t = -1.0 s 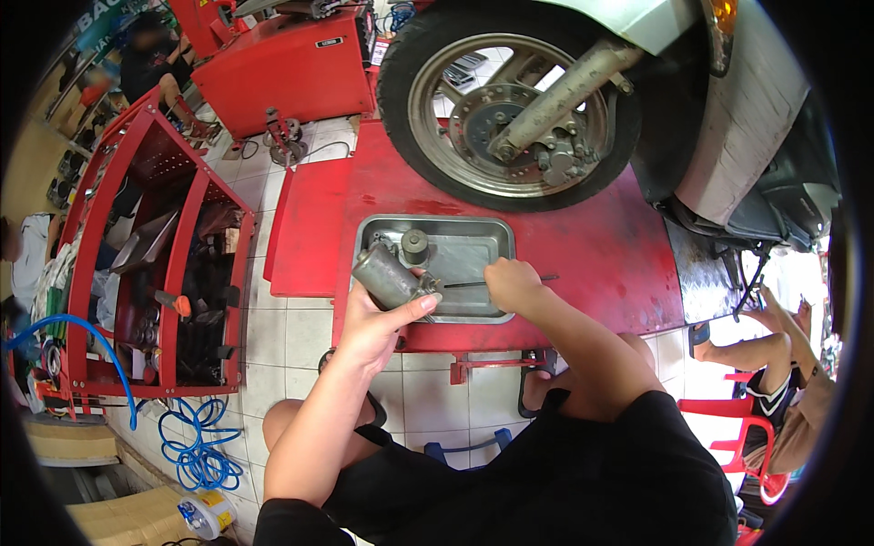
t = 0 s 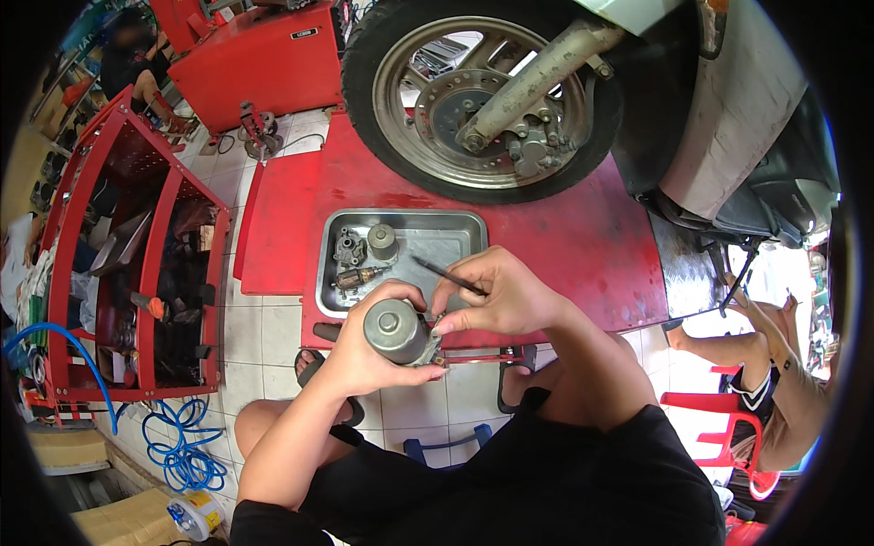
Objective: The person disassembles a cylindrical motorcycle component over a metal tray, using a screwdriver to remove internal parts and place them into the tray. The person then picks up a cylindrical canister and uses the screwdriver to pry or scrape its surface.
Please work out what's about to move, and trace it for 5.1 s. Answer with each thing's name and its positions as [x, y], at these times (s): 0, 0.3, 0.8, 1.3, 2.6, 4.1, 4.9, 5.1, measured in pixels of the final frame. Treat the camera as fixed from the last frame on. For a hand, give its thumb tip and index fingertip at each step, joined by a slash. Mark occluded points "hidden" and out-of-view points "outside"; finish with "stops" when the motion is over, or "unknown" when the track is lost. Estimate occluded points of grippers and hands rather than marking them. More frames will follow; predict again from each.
gray cylindrical starter motor: [399, 332] [396, 328] [409, 367] [398, 363] [412, 360] [408, 356] [404, 344] [411, 346]
thin black screwdriver: [451, 277] [453, 262] [426, 351] [413, 335] [436, 319] [430, 316] [428, 308] [435, 308]
left hand: [440, 374]/[421, 308] [437, 368]/[412, 280] [436, 400]/[421, 287] [430, 400]/[393, 255] [434, 396]/[402, 259] [438, 393]/[401, 261] [433, 382]/[397, 250] [438, 384]/[406, 253]
right hand: [443, 333]/[440, 315] [442, 315]/[440, 300] [451, 339]/[425, 334] [442, 344]/[421, 331] [440, 345]/[415, 326] [437, 346]/[414, 325] [435, 340]/[410, 314] [441, 339]/[422, 315]

